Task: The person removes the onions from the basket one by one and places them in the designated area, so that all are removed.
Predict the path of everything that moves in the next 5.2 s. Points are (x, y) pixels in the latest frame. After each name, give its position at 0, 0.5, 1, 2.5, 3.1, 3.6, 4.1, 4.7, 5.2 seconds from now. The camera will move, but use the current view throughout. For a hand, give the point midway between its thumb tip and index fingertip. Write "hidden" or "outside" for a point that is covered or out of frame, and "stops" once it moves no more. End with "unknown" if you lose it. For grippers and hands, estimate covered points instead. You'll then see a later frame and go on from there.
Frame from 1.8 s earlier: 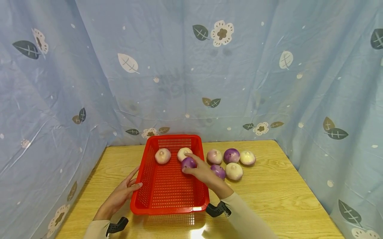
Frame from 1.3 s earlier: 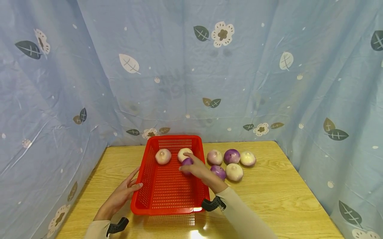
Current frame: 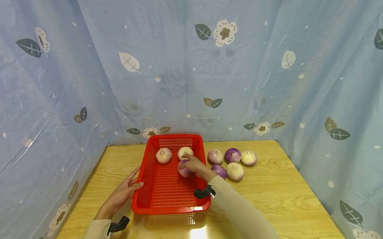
purple and white onion: (186, 169) (182, 170) (179, 169) (180, 156) (195, 155) (206, 158) (218, 161) (232, 164) (242, 164)
right hand: (180, 164) (179, 167) (175, 167) (179, 153) (194, 152) (207, 155) (218, 159) (234, 161) (245, 161)

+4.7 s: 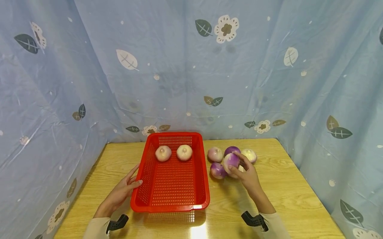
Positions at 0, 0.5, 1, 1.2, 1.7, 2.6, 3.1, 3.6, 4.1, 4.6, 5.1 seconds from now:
purple and white onion: (232, 163) (242, 163) (251, 166) (254, 167) (256, 169) stops
right hand: (233, 160) (245, 160) (254, 163) (257, 163) (258, 166) (255, 168) (259, 167) (265, 163) (259, 155) (247, 153) (233, 151)

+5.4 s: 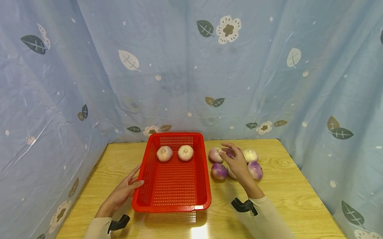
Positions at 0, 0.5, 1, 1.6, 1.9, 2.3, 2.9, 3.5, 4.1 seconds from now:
right hand: (222, 149) (206, 149) (193, 148) (184, 146) (182, 147) (183, 147) (183, 148) (181, 153) (179, 152)

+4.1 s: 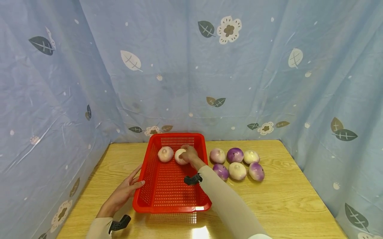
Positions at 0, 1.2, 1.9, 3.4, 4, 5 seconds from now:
creamy white onion: (182, 157) (174, 155) (176, 158) (201, 169) (214, 174) (227, 189)
right hand: (180, 153) (173, 152) (174, 155) (201, 166) (215, 171) (228, 186)

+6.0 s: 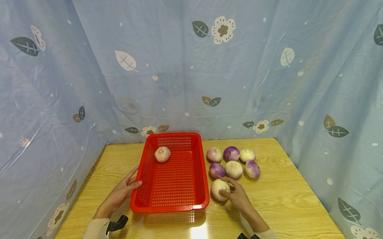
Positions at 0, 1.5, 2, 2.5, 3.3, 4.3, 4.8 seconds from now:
right hand: (222, 187) (231, 161) (222, 153) (209, 148) (183, 147) (170, 147) (166, 150)

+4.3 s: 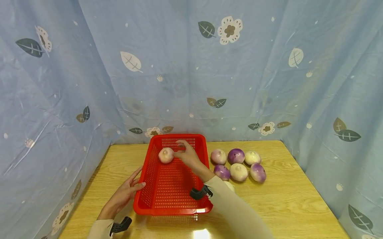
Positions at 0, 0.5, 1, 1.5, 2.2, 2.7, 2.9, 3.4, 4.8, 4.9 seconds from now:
pale pink onion: (166, 155) (166, 155) (166, 155) (167, 155) (166, 157) (164, 163) (164, 160) (162, 156) (177, 157) (179, 158)
right hand: (174, 148) (170, 151) (171, 151) (169, 152) (167, 154) (162, 161) (162, 158) (160, 153) (176, 155) (178, 155)

